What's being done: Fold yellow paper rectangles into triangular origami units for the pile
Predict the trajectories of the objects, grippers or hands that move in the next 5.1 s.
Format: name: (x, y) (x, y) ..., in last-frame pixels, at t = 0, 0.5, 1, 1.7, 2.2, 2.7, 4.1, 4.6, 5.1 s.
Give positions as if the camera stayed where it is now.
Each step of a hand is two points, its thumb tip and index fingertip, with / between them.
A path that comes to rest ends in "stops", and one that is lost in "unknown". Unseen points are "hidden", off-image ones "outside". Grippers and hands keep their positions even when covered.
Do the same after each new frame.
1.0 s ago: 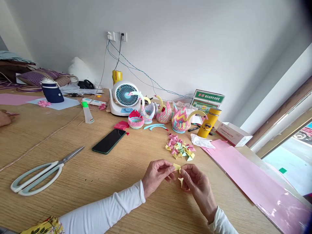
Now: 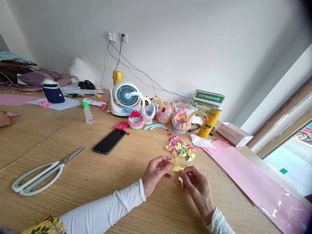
small yellow origami paper: (176, 166) (175, 165) (179, 174) (178, 172) (177, 172) (177, 175) (177, 177) (176, 176) (176, 174)
left hand: (174, 164)/(174, 160) (174, 165)/(171, 163) (179, 173)/(177, 176) (178, 172)/(178, 172) (180, 174)/(177, 177) (180, 174)/(178, 178) (179, 175)/(178, 180) (178, 174)/(177, 179) (179, 173)/(177, 177)
right hand: (181, 172)/(182, 178) (179, 176)/(179, 179) (180, 177)/(179, 177) (178, 176)/(178, 169) (179, 176)/(178, 176) (180, 174)/(179, 177) (179, 176)/(179, 179) (178, 175)/(180, 179) (180, 174)/(177, 176)

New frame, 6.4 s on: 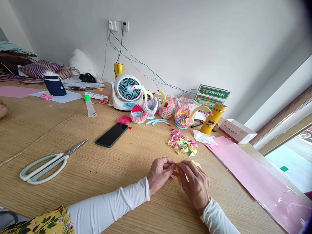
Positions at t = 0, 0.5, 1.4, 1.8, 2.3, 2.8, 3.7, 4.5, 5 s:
right hand: (181, 169)/(177, 167) (180, 171)/(175, 166) (180, 166)/(179, 170) (180, 165)/(179, 170) (181, 166)/(180, 172) (181, 166)/(179, 169) (181, 166)/(180, 161) (179, 166)/(179, 171) (181, 170)/(178, 169)

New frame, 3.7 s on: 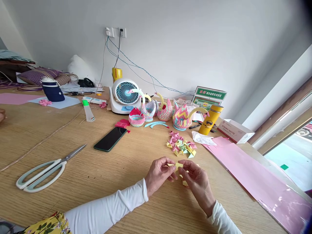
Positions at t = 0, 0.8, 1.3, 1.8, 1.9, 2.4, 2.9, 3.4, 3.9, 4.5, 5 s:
left hand: (179, 167)/(175, 167) (176, 164)/(175, 166) (177, 167)/(175, 166) (179, 169)/(176, 167) (179, 169)/(176, 168) (180, 170)/(177, 169) (181, 172)/(176, 166) (182, 172)/(175, 166) (181, 173)/(180, 174) (181, 170)/(176, 170) (179, 169)/(178, 170)
right hand: (180, 168)/(178, 163) (178, 168)/(178, 173) (180, 173)/(177, 171) (182, 174)/(176, 172) (182, 174)/(176, 173) (179, 171)/(180, 173) (179, 170)/(183, 168) (180, 170)/(182, 164) (183, 171)/(182, 158) (181, 168)/(179, 169) (179, 169)/(178, 169)

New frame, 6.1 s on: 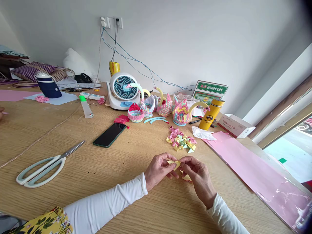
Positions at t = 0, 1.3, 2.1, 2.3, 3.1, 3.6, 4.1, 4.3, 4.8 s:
left hand: (181, 164)/(177, 162) (180, 164)/(179, 166) (180, 163)/(179, 165) (181, 166)/(179, 166) (177, 159)/(176, 161) stops
right hand: (181, 163)/(180, 163) (182, 163)/(185, 156) (183, 165)/(182, 159) (183, 166)/(182, 160) (179, 164)/(179, 166) (178, 162)/(177, 166) stops

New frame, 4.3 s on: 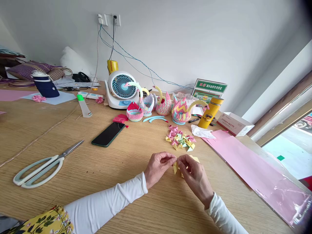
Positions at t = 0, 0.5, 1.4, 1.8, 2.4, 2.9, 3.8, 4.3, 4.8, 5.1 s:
small yellow origami paper: (175, 166) (174, 166) (176, 163) (176, 166) (174, 156) (177, 161) (176, 163) (174, 167) stops
left hand: (178, 159)/(177, 160) (177, 158)/(176, 160) (178, 160)/(176, 161) (177, 163)/(176, 166) (177, 160)/(175, 161) (179, 163)/(178, 163) (177, 159)/(175, 160) (179, 161)/(174, 163) (180, 165)/(179, 167) (176, 166)/(180, 168)

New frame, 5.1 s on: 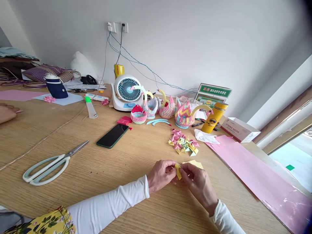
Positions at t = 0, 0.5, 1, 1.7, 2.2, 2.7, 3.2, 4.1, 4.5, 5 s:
left hand: (179, 171)/(183, 172) (178, 169)/(182, 171) (178, 171)/(183, 172) (181, 167)/(187, 166) (181, 165)/(180, 170) (178, 160)/(174, 163) (180, 163)/(173, 164) (179, 161)/(181, 166) (181, 164)/(181, 167) (182, 166)/(182, 168)
right hand: (178, 168)/(179, 176) (180, 166)/(180, 174) (179, 167)/(178, 170) (182, 168)/(179, 169) (183, 167)/(182, 168) (182, 167)/(185, 159) (184, 165)/(185, 159) (184, 168)/(180, 162) (180, 167)/(179, 163) (181, 170)/(178, 165)

